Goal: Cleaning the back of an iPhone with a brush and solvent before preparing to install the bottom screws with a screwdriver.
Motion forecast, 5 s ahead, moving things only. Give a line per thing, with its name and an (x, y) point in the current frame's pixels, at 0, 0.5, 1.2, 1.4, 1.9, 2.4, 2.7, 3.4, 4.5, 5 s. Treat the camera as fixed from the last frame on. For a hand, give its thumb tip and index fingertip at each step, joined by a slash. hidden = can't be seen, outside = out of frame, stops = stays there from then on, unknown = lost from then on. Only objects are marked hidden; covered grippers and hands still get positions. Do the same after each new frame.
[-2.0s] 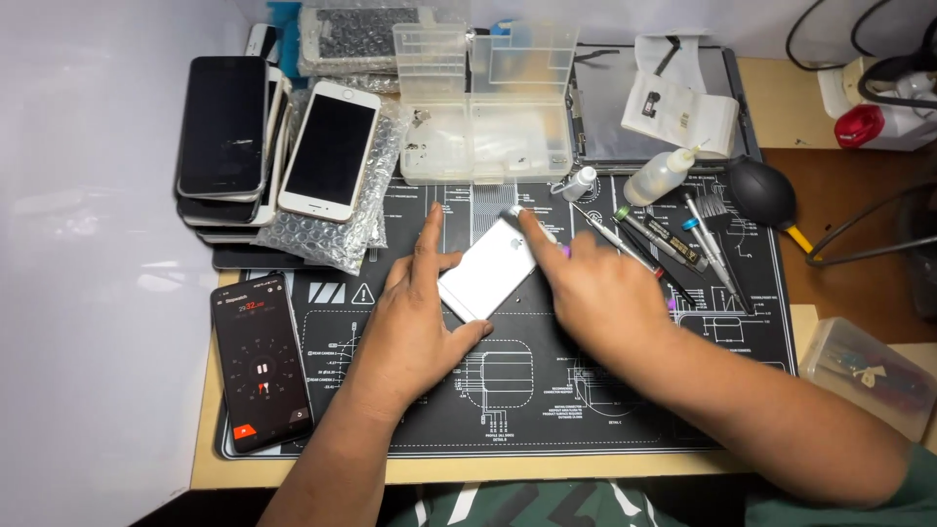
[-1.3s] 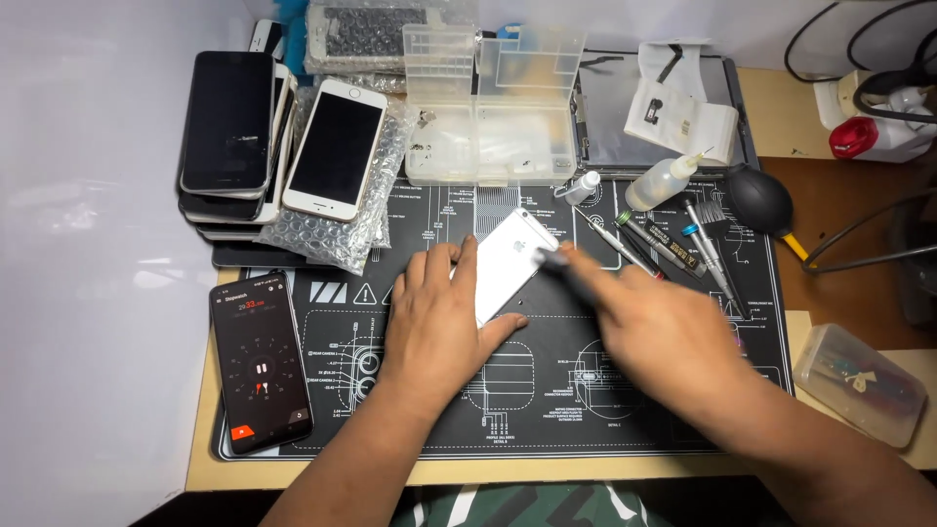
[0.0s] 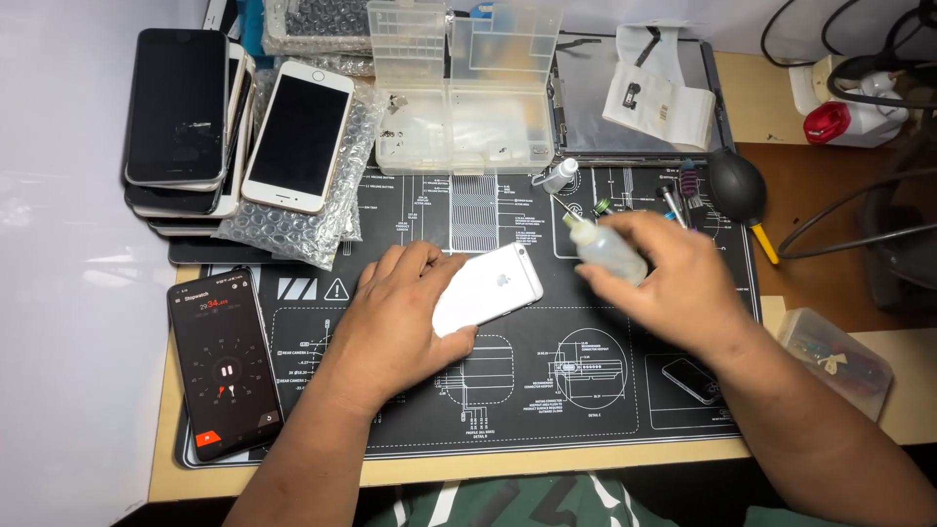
purple and black toothbrush: (693, 217) (693, 217) (693, 217) (693, 217) (693, 217) (692, 239) (681, 270) (584, 300) (594, 307) (593, 299)
clear solvent squeeze bottle: (608, 250) (590, 277) (594, 273) (633, 215) (632, 172) stops
right hand: (593, 268)/(601, 227) (577, 294)/(579, 253) (581, 289)/(577, 248) (621, 234)/(643, 197) (626, 189)/(656, 151) (691, 239)/(705, 243) (674, 282)/(678, 256) (619, 329)/(570, 278) (593, 327)/(560, 278) (593, 318)/(558, 269)

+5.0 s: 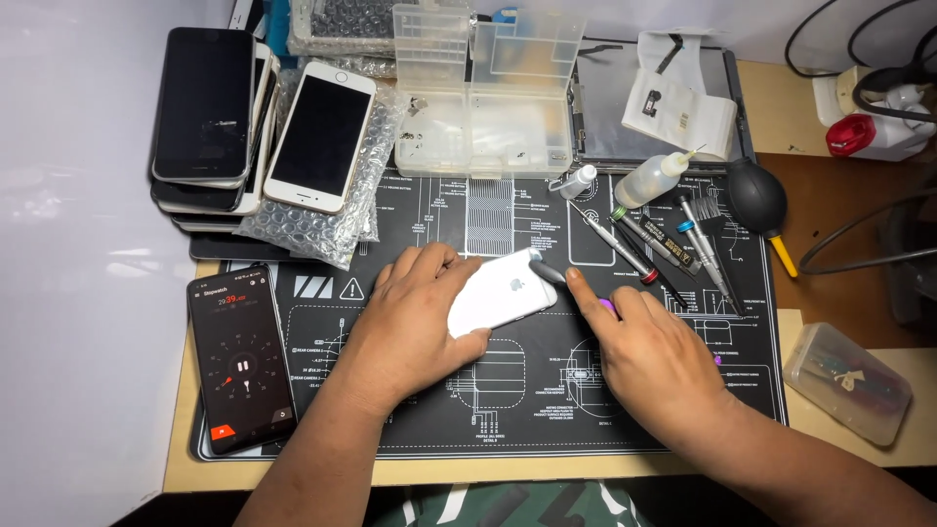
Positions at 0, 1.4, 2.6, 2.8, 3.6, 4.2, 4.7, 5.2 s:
purple and black toothbrush: (611, 307) (609, 293) (625, 275) (600, 290) (609, 344) (560, 337) (515, 331) (591, 356)
left hand: (482, 333)/(479, 265) (483, 333)/(481, 264) (488, 332)/(473, 265) (481, 336)/(465, 238) (466, 339)/(464, 240) (466, 343)/(454, 234) (460, 354)/(428, 223) (460, 342)/(452, 241)
right hand: (607, 325)/(573, 274) (609, 320)/(570, 257) (617, 289)/(587, 244) (590, 303)/(561, 265) (603, 355)/(573, 305) (555, 357)/(518, 311) (529, 364)/(469, 313) (602, 381)/(547, 331)

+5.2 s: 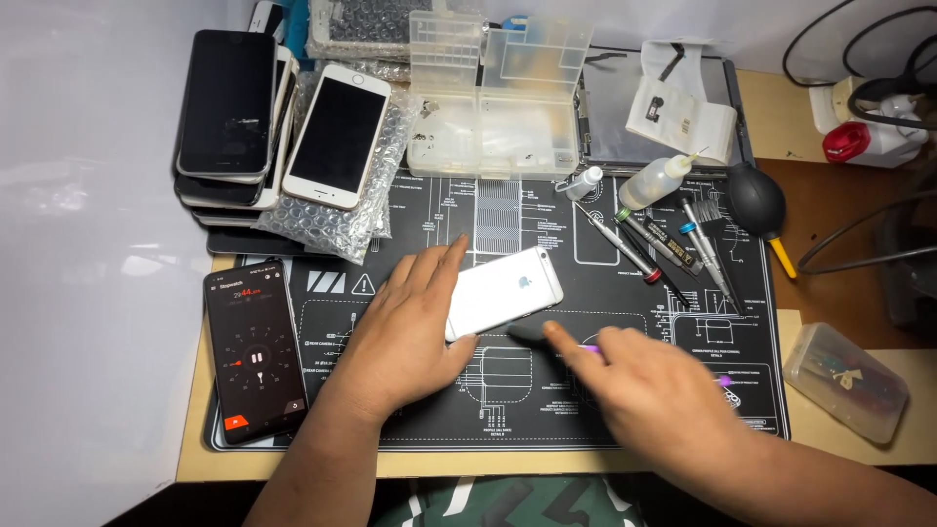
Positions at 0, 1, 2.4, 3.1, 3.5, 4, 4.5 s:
silver iPhone: (501, 293) (493, 263) (476, 261) (477, 283) (489, 285) (496, 288) (496, 290)
purple and black toothbrush: (597, 351) (718, 227) (716, 246) hidden hidden (713, 243) (650, 292)
clear solvent squeeze bottle: (653, 183) (653, 183) (602, 288) (675, 200) (655, 180) stops
left hand: (469, 337)/(463, 238) (485, 274)/(476, 235) (482, 284)/(411, 206) (494, 325)/(438, 251) (508, 324)/(464, 253) (513, 325)/(481, 256) (513, 326)/(478, 264)
right hand: (607, 376)/(553, 327) (715, 231)/(730, 223) (587, 308)/(586, 265) (662, 212)/(701, 181) (642, 193)/(679, 173) (705, 240)/(718, 233) (651, 331)/(641, 276)

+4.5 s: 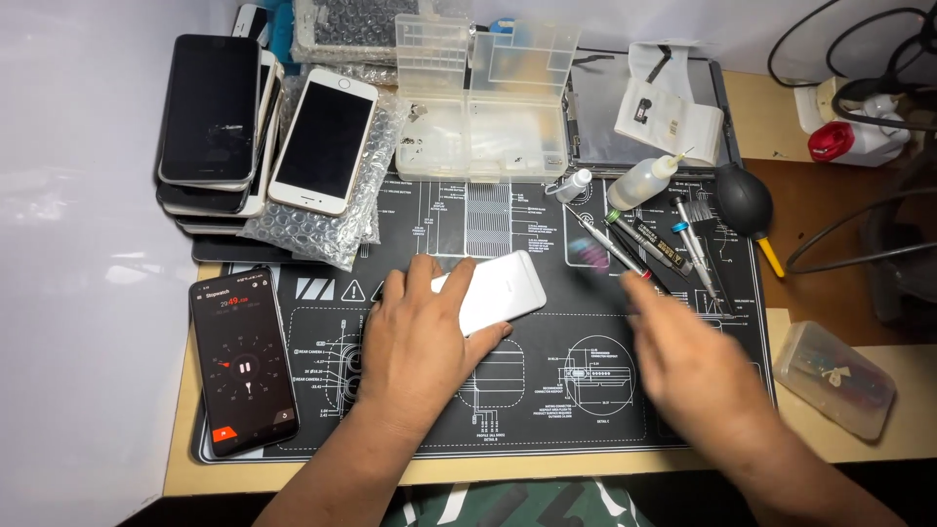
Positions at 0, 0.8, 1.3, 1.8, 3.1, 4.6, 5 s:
silver iPhone: (486, 293) (488, 293) (487, 292) (486, 294) (487, 292) (510, 278) (525, 284)
purple and black toothbrush: (638, 293) (606, 288) (607, 286) (599, 293) (600, 297) (729, 268) (729, 268)
left hand: (504, 329)/(467, 267) (507, 332)/(469, 268) (505, 330)/(467, 269) (499, 329)/(465, 268) (503, 315)/(457, 247) (491, 291)/(503, 291) (512, 305)/(522, 304)
right hand: (640, 332)/(630, 277) (608, 320)/(571, 263) (608, 319)/(572, 262) (596, 321)/(568, 295) (600, 331)/(566, 273) (543, 296)/(541, 293) (571, 270)/(571, 246)

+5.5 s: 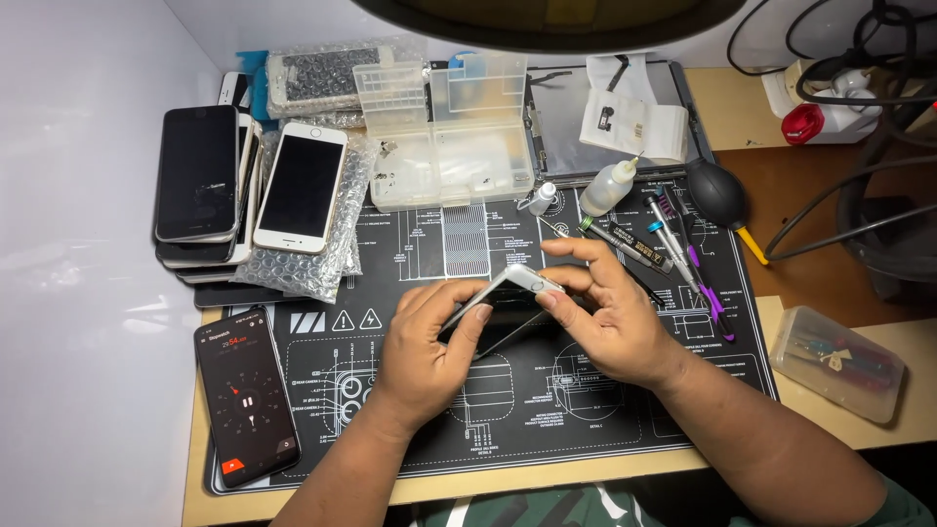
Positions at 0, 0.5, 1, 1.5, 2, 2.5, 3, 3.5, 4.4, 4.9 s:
silver iPhone: (501, 307) (480, 297) (387, 292) (391, 297) (394, 300) (401, 301) (403, 303) (410, 302) (422, 306) (419, 305)
silver screwdriver with black cap: (671, 242) (671, 242) (671, 242) (671, 242) (671, 242) (671, 242) (647, 246) (643, 234) (616, 219) (629, 226)
screwdriver with blue cap: (675, 255) (675, 255) (675, 255) (675, 255) (675, 255) (675, 255) (656, 266) stops
left hand: (485, 308)/(495, 287) (463, 305)/(477, 288) (361, 278)/(374, 266) (370, 281)/(384, 270) (374, 289)/(381, 275) (385, 288)/(395, 278) (386, 289)/(398, 282) (394, 285)/(404, 271) (416, 295)/(424, 288) (411, 292)/(419, 282)
right hand: (548, 294)/(547, 243) (609, 246)/(595, 237) (631, 256)/(626, 251) (568, 272)/(564, 255) (656, 232)/(642, 224) (687, 230)/(680, 242) (667, 246)/(657, 243) (661, 248)/(662, 247) (582, 225)/(582, 223) (595, 225)/(591, 218)

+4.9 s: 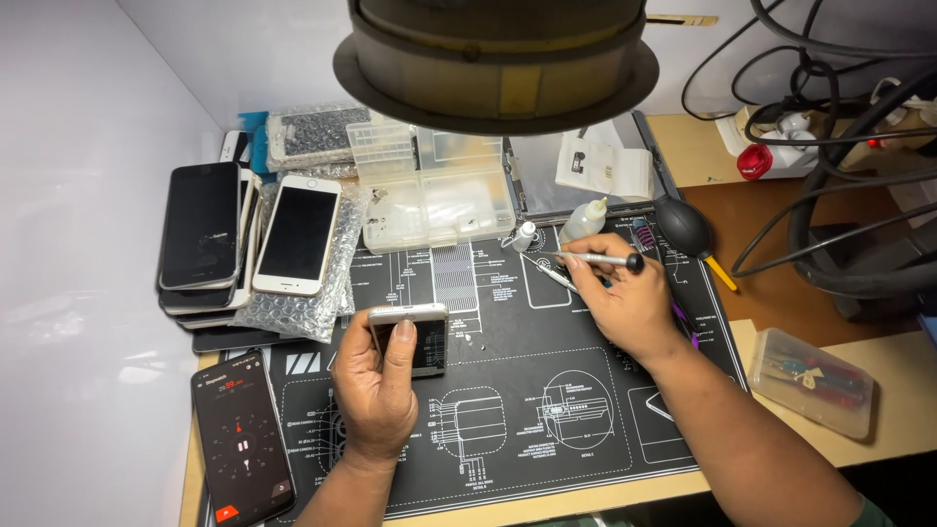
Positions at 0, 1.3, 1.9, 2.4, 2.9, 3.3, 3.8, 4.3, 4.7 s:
silver iPhone: (411, 340) (467, 337) (468, 338) (462, 336) (452, 322) stops
silver screwdriver with black cap: (600, 259) (578, 324) (582, 328) (577, 332) (557, 334) stops
left hand: (403, 327)/(411, 318) (468, 344)/(474, 335) (468, 343)/(475, 333) (461, 343)/(424, 304) (457, 351)/(474, 344) (476, 349)/(476, 338) stops
right hand: (572, 259)/(568, 253) (555, 341)/(548, 323) (552, 340)/(547, 327) (551, 346)/(543, 328) (544, 350)/(535, 332) (542, 351)/(530, 336) stops

